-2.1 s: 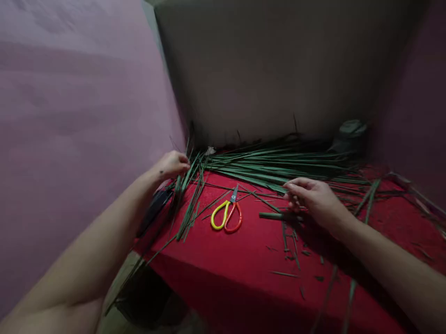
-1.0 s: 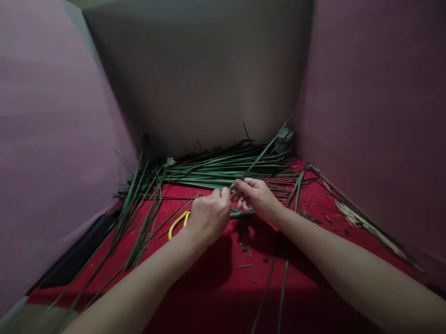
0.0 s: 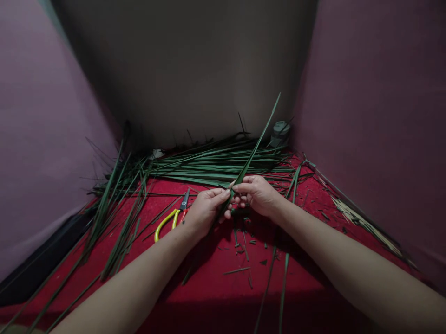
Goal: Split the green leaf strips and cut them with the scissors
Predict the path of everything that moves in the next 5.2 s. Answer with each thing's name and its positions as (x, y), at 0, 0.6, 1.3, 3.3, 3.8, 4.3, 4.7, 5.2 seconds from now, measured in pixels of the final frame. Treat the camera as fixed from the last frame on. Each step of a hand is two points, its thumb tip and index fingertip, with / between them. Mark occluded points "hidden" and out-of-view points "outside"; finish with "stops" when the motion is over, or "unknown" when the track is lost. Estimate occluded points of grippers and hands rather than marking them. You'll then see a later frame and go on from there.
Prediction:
long green leaf strip: (233, 186) (234, 190) (233, 192) (246, 229) (240, 215) (232, 197) (220, 198) (211, 220)
left hand: (233, 192)/(234, 200) (234, 195)/(231, 205) (230, 198)/(230, 207) (205, 290)/(208, 272) unknown
right hand: (232, 190)/(231, 189) (232, 193)/(238, 195) (233, 196)/(232, 196) (294, 146)/(296, 144) (287, 148)/(287, 149) (233, 179)/(223, 182) (218, 203)/(216, 214) (206, 231)/(207, 233)

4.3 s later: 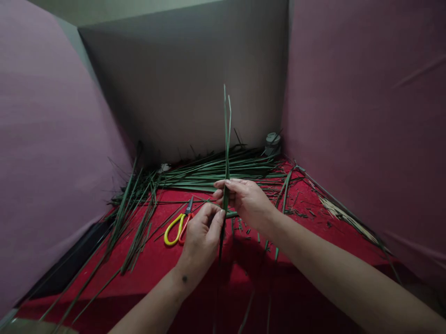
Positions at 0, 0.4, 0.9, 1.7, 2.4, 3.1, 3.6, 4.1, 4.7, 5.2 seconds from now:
long green leaf strip: (226, 197) (215, 196) (209, 213) (183, 222) (162, 207) (175, 214) (206, 197) (221, 191) stops
thin green leaf sliver: hidden hidden (165, 169) (93, 192) (66, 171) (150, 165) (130, 180) hidden hidden hidden
left hand: (225, 213)/(222, 224) (212, 198)/(210, 203) (200, 198)/(199, 202) (192, 217)/(184, 230) (152, 184)/(146, 192) (184, 181)/(173, 188) (150, 176)/(138, 178) (213, 176)/(209, 181) (226, 181)/(223, 185) (225, 189)/(224, 186)
right hand: (225, 182)/(218, 185) (214, 200)/(213, 209) (205, 221)/(206, 223) (195, 259)/(192, 267) (232, 306)/(224, 302) (164, 232)/(165, 241) (199, 197)/(206, 202) (218, 187)/(217, 192) (217, 199)/(227, 201) (216, 196)/(221, 201)

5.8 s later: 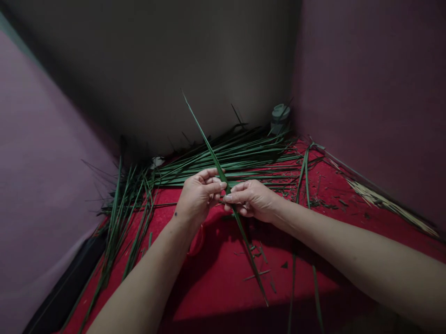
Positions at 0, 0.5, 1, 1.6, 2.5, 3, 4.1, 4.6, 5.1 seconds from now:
long green leaf strip: (227, 188) (234, 190) (237, 185) (237, 192) (235, 189) (237, 187) (236, 189) (233, 192) (235, 189)
left hand: (230, 184)/(222, 171) (232, 178)/(228, 184) (239, 196)/(231, 201) (239, 204)/(232, 204) (240, 198)/(229, 205) (241, 197)/(232, 203) (239, 194)/(235, 203) stops
right hand: (224, 201)/(231, 203) (225, 195)/(240, 197) (230, 184)/(241, 189) (237, 175)/(247, 180) (232, 182)/(241, 185) (234, 178)/(241, 182) (237, 175)/(233, 179) (229, 187)/(243, 189) (232, 183)/(237, 185)

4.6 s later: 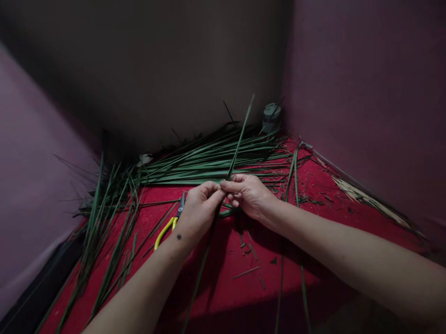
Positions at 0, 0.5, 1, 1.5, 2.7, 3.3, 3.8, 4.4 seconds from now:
yellow and red scissors: (173, 225) (173, 225) (173, 225) (173, 225) (173, 225) (177, 230) (169, 252) (197, 248)
long green leaf strip: (223, 190) (225, 187) (229, 186) (230, 187) (221, 190) (228, 175) (222, 172) (209, 185)
left hand: (229, 192)/(229, 198) (226, 192)/(226, 198) (228, 197)/(225, 204) (228, 200)/(224, 206) (219, 200)/(214, 206) (174, 230)/(170, 233) (184, 261)/(180, 258) (213, 249)/(212, 243)
right hand: (219, 184)/(233, 187) (222, 181)/(227, 183) (232, 167)/(232, 169) (239, 161)/(239, 164) (226, 177)/(236, 177) (231, 171)/(235, 173) (219, 161)/(221, 162) (208, 177)/(211, 178)

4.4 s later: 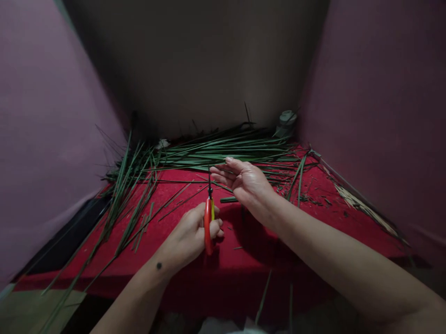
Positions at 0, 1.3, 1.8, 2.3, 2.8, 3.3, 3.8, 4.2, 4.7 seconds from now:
yellow and red scissors: (210, 215) (200, 165) (200, 170) (191, 187) (183, 203) stops
long green leaf strip: (226, 167) (224, 179) (235, 170) (233, 169) (239, 172) (242, 176) (240, 187) (240, 187) (227, 173)
short green leaf piece: (231, 199) (231, 199) (231, 199) (231, 199) (244, 198) (243, 184) (247, 190) (247, 191) (243, 187)
left hand: (223, 219)/(221, 216) (221, 169)/(213, 163) (213, 177)/(208, 172) unknown
right hand: (227, 161)/(230, 161) (230, 196)/(234, 202) (252, 181)/(258, 185) (252, 176)/(257, 180) (255, 179)/(257, 180) (255, 185)/(252, 183) (262, 195)/(252, 193) (262, 195)/(250, 193) (248, 192)/(248, 195)

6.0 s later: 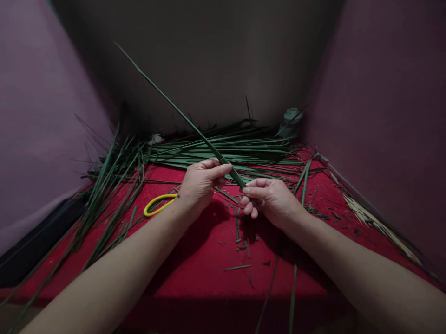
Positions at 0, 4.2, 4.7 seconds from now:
long green leaf strip: (201, 136) (206, 183) (199, 184)
short green leaf piece: (236, 177) (246, 209) (260, 197)
right hand: (242, 190)/(246, 190) (239, 209)/(246, 210) (250, 191)/(260, 191)

